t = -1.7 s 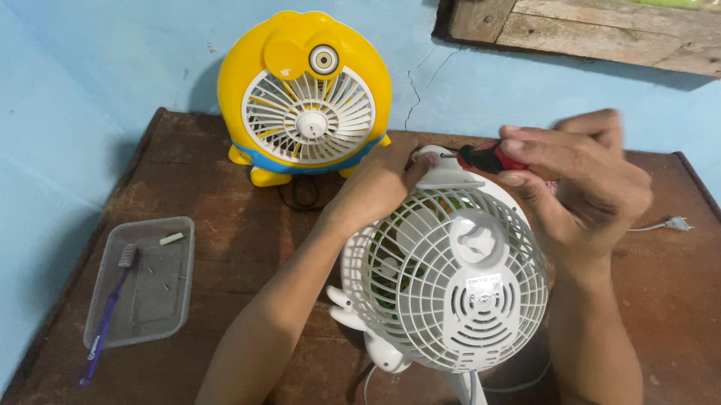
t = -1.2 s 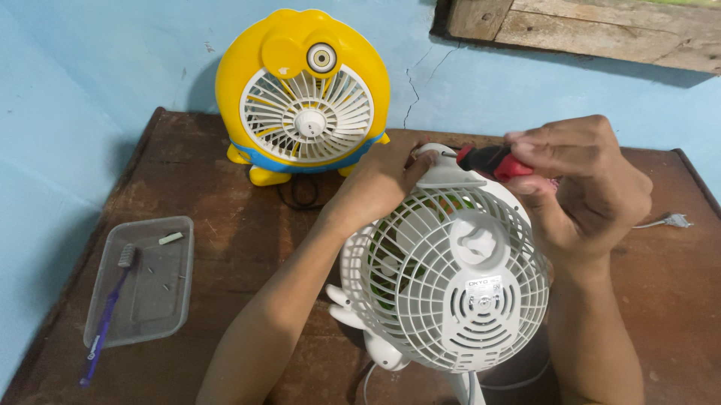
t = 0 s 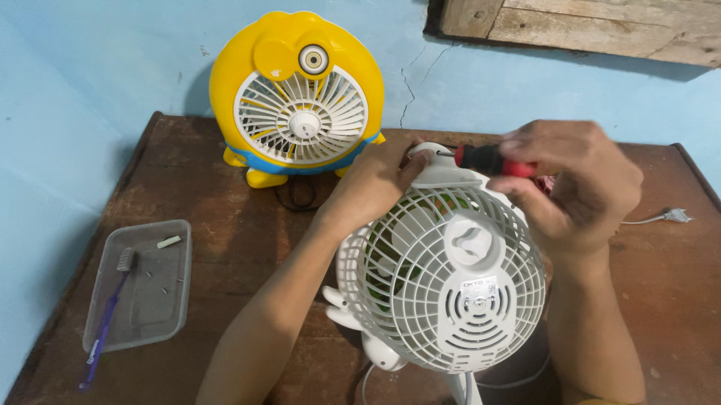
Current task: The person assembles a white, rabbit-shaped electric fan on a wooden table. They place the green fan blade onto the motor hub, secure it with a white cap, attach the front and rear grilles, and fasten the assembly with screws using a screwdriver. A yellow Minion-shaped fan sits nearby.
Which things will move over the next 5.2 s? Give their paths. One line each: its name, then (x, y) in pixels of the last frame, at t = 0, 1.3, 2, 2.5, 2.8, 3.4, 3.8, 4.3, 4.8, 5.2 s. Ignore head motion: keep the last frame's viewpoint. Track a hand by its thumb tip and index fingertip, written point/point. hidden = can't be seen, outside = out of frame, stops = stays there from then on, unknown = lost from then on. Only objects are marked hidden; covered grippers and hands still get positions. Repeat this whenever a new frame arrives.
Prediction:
white rabbit-shaped electric fan: (442, 270) (432, 238) (443, 227) (448, 230) (449, 228) (444, 228) (444, 228) (444, 194) (442, 205) (437, 217)
red and black screwdriver: (488, 160) (618, 199) (551, 151) (539, 154) (541, 151) (538, 153) (551, 171) (556, 134) (548, 142) (546, 158)
left hand: (429, 153)/(422, 148) (427, 133)/(419, 125) (462, 176)/(466, 127) (472, 222)/(455, 82) (472, 224)/(453, 89) (473, 203)/(457, 158) (469, 199)/(462, 156) (431, 155)/(429, 119) (405, 174)/(412, 149) (258, 177)/(254, 148)
right hand: (496, 176)/(514, 151) (563, 169)/(581, 152) (512, 166)/(504, 159) (515, 176)/(500, 168) (514, 172)/(501, 164) (512, 171)/(500, 161) (515, 207)/(502, 159) (511, 152)/(506, 130) (507, 169)/(502, 141) (523, 200)/(510, 165)

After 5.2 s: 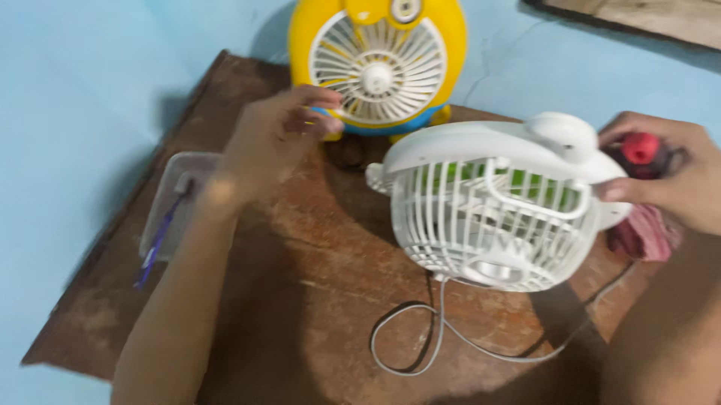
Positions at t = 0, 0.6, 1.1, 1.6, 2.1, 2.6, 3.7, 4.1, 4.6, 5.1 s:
white rabbit-shaped electric fan: (498, 202) (522, 202) (515, 187) (515, 182) (513, 185) (513, 188) (508, 184) (504, 192) (495, 199) (496, 200)
red and black screwdriver: (642, 155) (644, 143) (645, 134) (668, 132) (664, 130) (666, 141) (634, 126) (618, 133) (599, 136) (599, 137)
left hand: (335, 124)/(335, 95) (200, 187)/(204, 181) (200, 191)/(203, 180) (319, 178)/(322, 157) (408, 193)/(413, 166) (407, 191)/(410, 159) (392, 221)/(388, 192) (395, 212)/(387, 184) (384, 219)/(379, 197) (388, 223)/(386, 180)
right hand: (603, 197)/(595, 158) (603, 172)/(598, 150) (605, 160)/(598, 142) (614, 132)/(609, 119) (610, 128)/(610, 120) (607, 166)/(612, 132) (601, 120)/(594, 137) (590, 129)/(584, 145) (575, 134)/(571, 145) (574, 136)/(569, 143)

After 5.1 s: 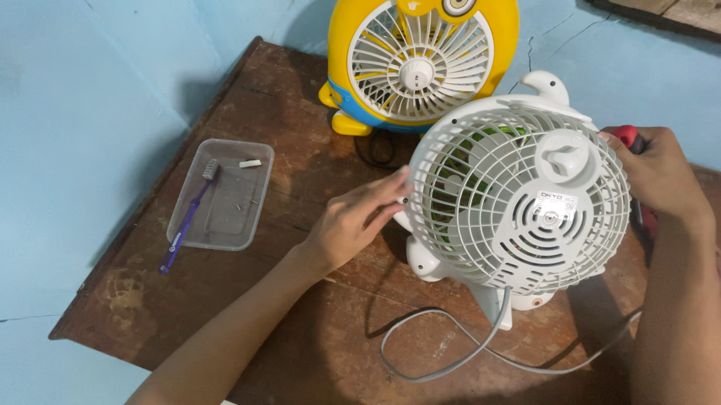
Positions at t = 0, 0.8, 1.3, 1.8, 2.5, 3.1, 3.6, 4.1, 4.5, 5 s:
white rabbit-shaped electric fan: (515, 197) (511, 201) (510, 220) (500, 215) stops
red and black screwdriver: (625, 139) (612, 142) (609, 142) (562, 157) (463, 188) (453, 188) (438, 192) stops
left hand: (405, 211)/(406, 167) (396, 201)/(402, 196) (407, 219)/(411, 223) (415, 243)/(414, 211) (416, 246)/(417, 210) (414, 243)/(417, 208) (414, 246)/(415, 210) stops
right hand: (599, 137)/(593, 145) (587, 143)/(584, 153) (585, 146)/(609, 161) unknown

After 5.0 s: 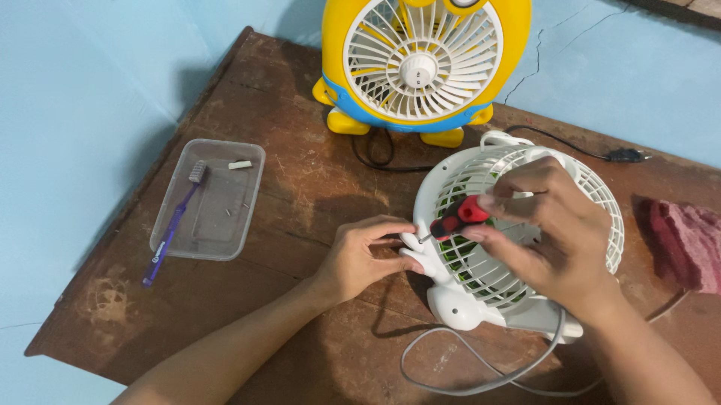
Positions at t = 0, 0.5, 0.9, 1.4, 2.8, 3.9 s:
red and black screwdriver: (456, 217) (454, 218) (453, 219) (449, 218) (509, 215) (465, 217)
left hand: (416, 267)/(420, 229) (418, 268)/(420, 230) (416, 267)/(419, 229) (417, 268)/(418, 229) (412, 235)/(412, 211) (411, 236)/(417, 223)
right hand: (468, 233)/(486, 208) (466, 230)/(484, 211) (465, 230)/(484, 214) (467, 224)/(485, 215) (539, 235)/(549, 190) (481, 238)/(453, 203)

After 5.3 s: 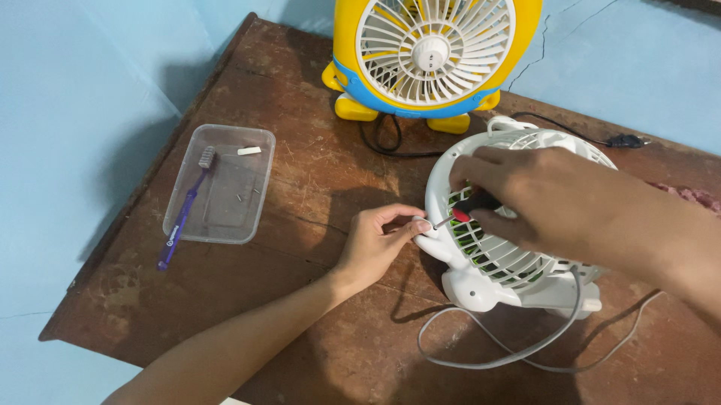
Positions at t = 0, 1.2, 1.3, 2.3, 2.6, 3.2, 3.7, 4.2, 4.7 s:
red and black screwdriver: (473, 207) (470, 208) (471, 207) (448, 243) (457, 226) (454, 236) (452, 224) (609, 135) (611, 162)
left hand: (426, 227)/(428, 215) (425, 223)/(427, 212) (425, 223)/(427, 212) (423, 221)/(430, 213) (426, 221)/(432, 213) (427, 223)/(433, 213) (422, 219)/(428, 210) (419, 212)/(425, 208) (423, 216)/(416, 192)
right hand: (470, 224)/(462, 188) (460, 202)/(463, 161) (468, 200)/(471, 161) (488, 232)/(456, 208) (493, 217)/(460, 192) (493, 216)/(451, 193) (489, 219)/(452, 191) (570, 151)/(595, 141) (608, 177)/(595, 174)

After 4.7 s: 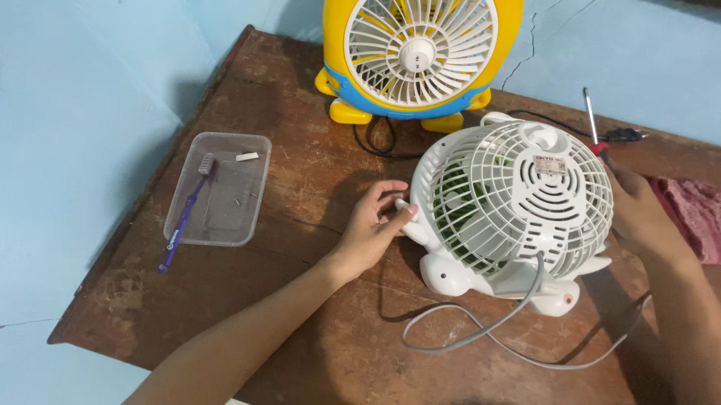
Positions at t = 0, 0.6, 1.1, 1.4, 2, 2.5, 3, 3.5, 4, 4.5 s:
white rabbit-shaped electric fan: (509, 214) (525, 199) (551, 165) (543, 171) (535, 174) (528, 171) (526, 173) (539, 168) (523, 167) (511, 160)
red and black screwdriver: (598, 151) (665, 172) (717, 206) (708, 216) (427, 210) (241, 142) (230, 163) (224, 161) (574, 176) outside
left hand: (412, 210)/(407, 188) (417, 195)/(417, 173) (422, 145)/(430, 122) (429, 139)/(434, 125) (430, 137)/(439, 125) (434, 129)/(433, 116) (433, 133)/(436, 117) (435, 135)/(436, 122) (416, 129)/(417, 122) (412, 126)/(418, 130)
right hand: (595, 166)/(585, 165) (612, 173)/(630, 197) (668, 182)/(689, 191) (659, 189)/(674, 205) (437, 228)/(429, 192) (251, 174)/(249, 153) (250, 175)/(248, 167) (242, 191)/(244, 174) (507, 208)/(547, 207) (667, 216)/(706, 234)

